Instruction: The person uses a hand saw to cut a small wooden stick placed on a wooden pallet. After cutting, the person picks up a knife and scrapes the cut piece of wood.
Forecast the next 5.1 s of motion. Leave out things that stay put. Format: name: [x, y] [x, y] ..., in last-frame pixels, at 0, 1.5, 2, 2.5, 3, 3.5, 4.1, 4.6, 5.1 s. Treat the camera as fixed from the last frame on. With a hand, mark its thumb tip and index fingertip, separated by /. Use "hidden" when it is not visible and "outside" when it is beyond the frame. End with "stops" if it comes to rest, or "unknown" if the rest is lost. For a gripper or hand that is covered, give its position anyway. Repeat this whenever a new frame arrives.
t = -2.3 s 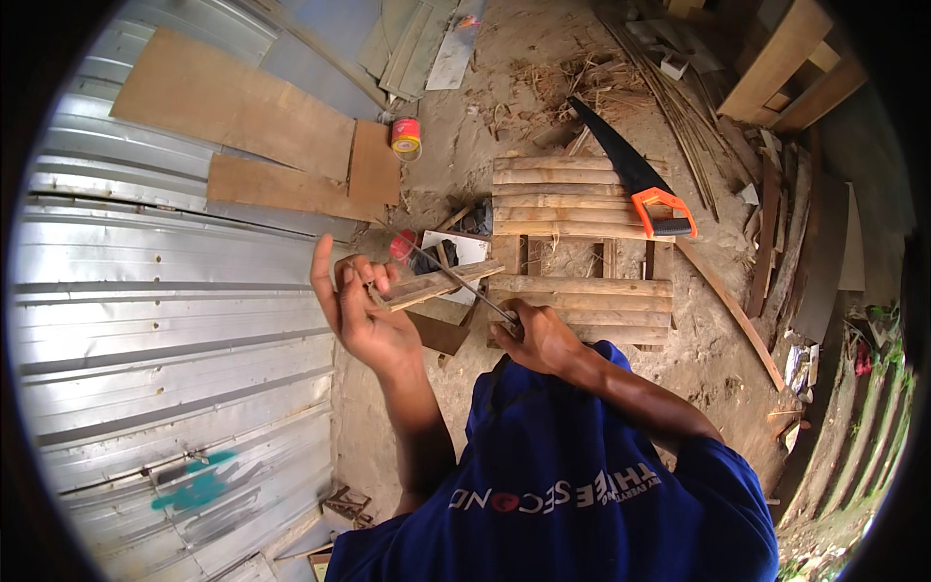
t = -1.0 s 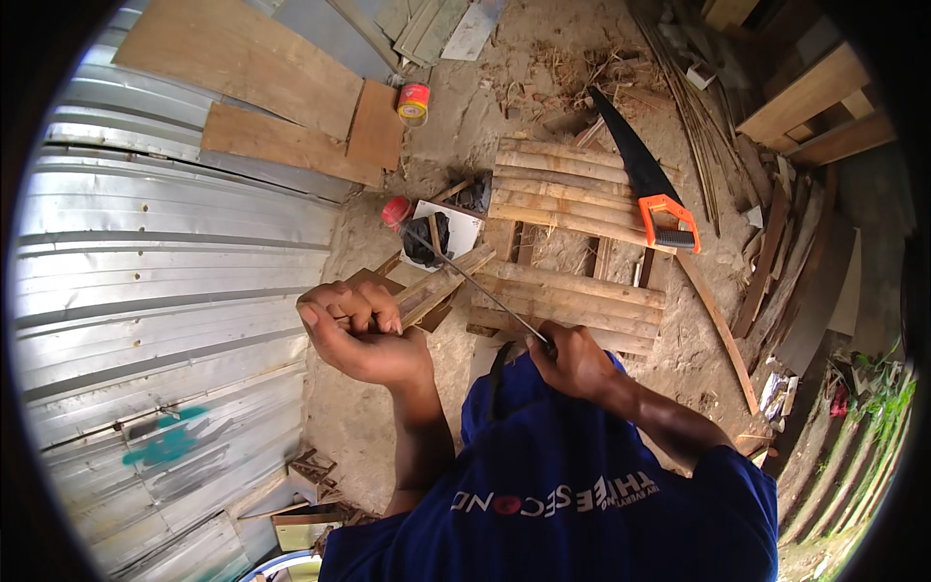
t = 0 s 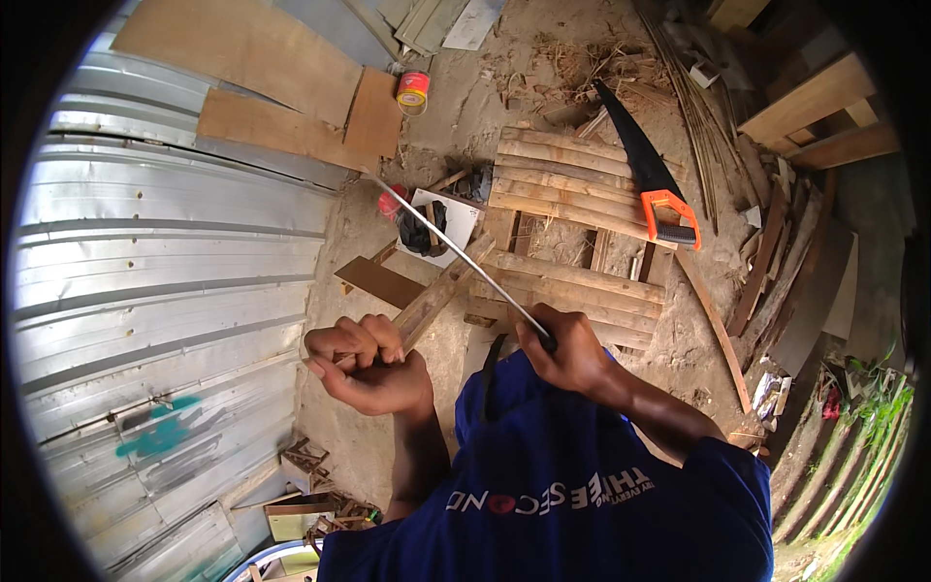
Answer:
flat bamboo stick: [433, 300] [450, 310] [444, 314] [423, 297] [424, 266] [433, 279] [435, 283] [443, 290] [441, 295]
long knife with dark handle: [465, 258] [418, 330] [497, 308] [453, 310] [547, 231] [436, 275] [416, 290] [436, 298] [430, 271]
left hand: [295, 362]/[352, 354] [336, 395]/[388, 384] [336, 400]/[386, 390] [292, 368]/[342, 365] [294, 245]/[343, 286] [320, 299]/[358, 322] [319, 337]/[359, 348] [328, 357]/[374, 366] [328, 358]/[369, 371]
right hand: [526, 334]/[525, 328] [506, 359]/[509, 344] [515, 338]/[518, 321] [505, 343]/[512, 330] [572, 290]/[589, 276] [491, 323]/[503, 319] [501, 336]/[509, 329] [492, 342]/[496, 333] [493, 330]/[503, 327]

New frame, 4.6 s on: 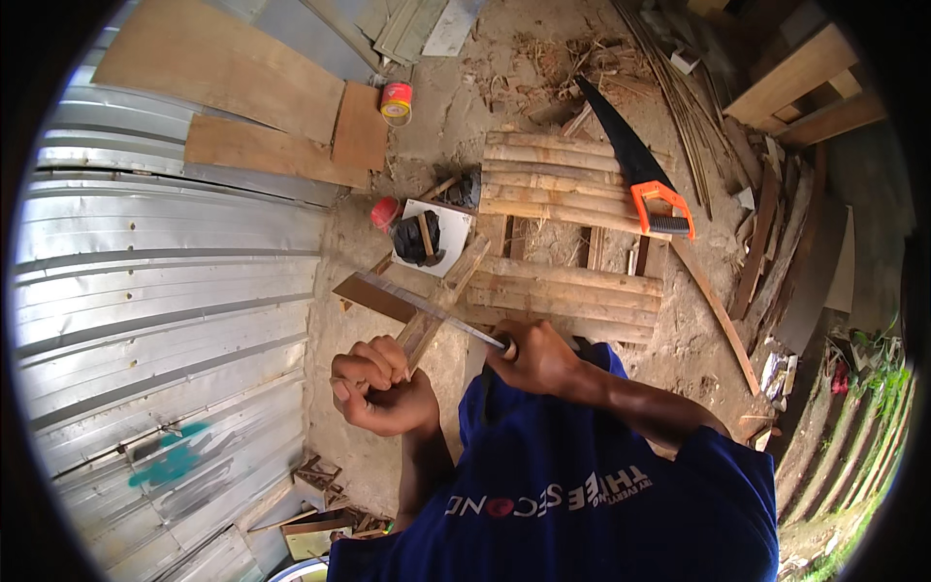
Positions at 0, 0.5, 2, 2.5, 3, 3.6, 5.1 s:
flat bamboo stick: [438, 304] [436, 310] [424, 306] [428, 306] [437, 306] [430, 305] [434, 272]
long knife with dark handle: [433, 310] [426, 283] [429, 310] [426, 298] [482, 295] [496, 286] [478, 249]
left hand: [329, 380]/[375, 385] [329, 381]/[371, 390] [309, 389]/[352, 394] [309, 391]/[353, 398] [325, 377]/[367, 382] [324, 375]/[359, 380] [295, 304]/[339, 322]
right hand: [493, 350]/[497, 340] [493, 338]/[502, 333] [509, 359]/[513, 351] [503, 344]/[505, 333] [513, 340]/[522, 329] [540, 341]/[546, 332] [522, 294]/[535, 294]

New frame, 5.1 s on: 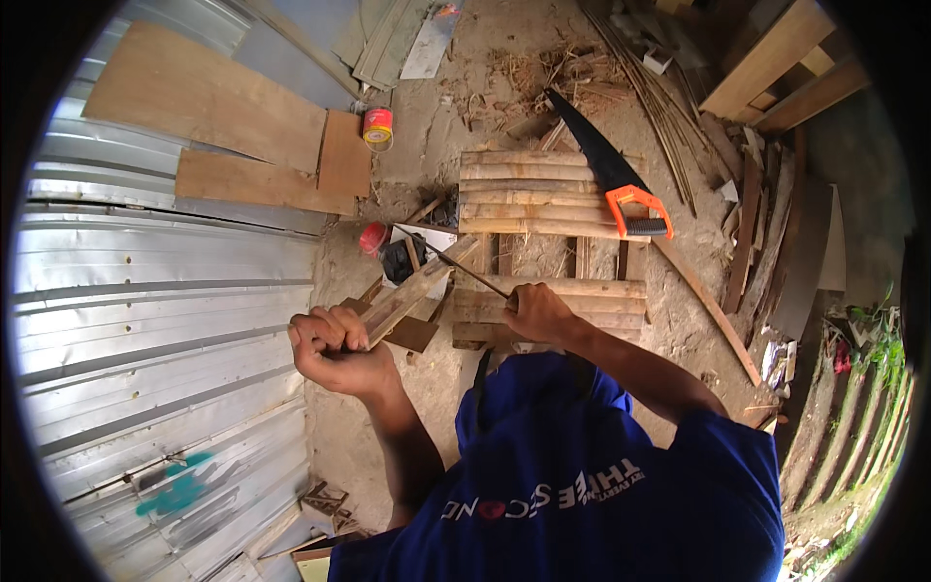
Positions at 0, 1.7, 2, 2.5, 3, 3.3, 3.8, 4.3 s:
flat bamboo stick: [410, 292] [394, 248] [411, 241] [420, 257] [415, 242] [413, 237] [408, 236] [414, 241]
long knife with dark handle: [460, 268] [462, 241] [442, 175] [465, 198] [498, 228] [499, 236] [485, 262] [505, 278]
left hand: [284, 329]/[325, 344] [276, 209]/[328, 220] [311, 149]/[365, 172] [326, 146]/[376, 168] [323, 110]/[373, 138] [322, 106]/[370, 133] [313, 113]/[361, 139] [320, 115]/[368, 142]
right hand: [506, 308]/[518, 307] [478, 301]/[497, 302] [479, 268]/[492, 263] [482, 291]/[489, 286] [516, 309]/[519, 309] [518, 310]/[519, 310] [513, 314]/[521, 312] [516, 323]/[524, 326]

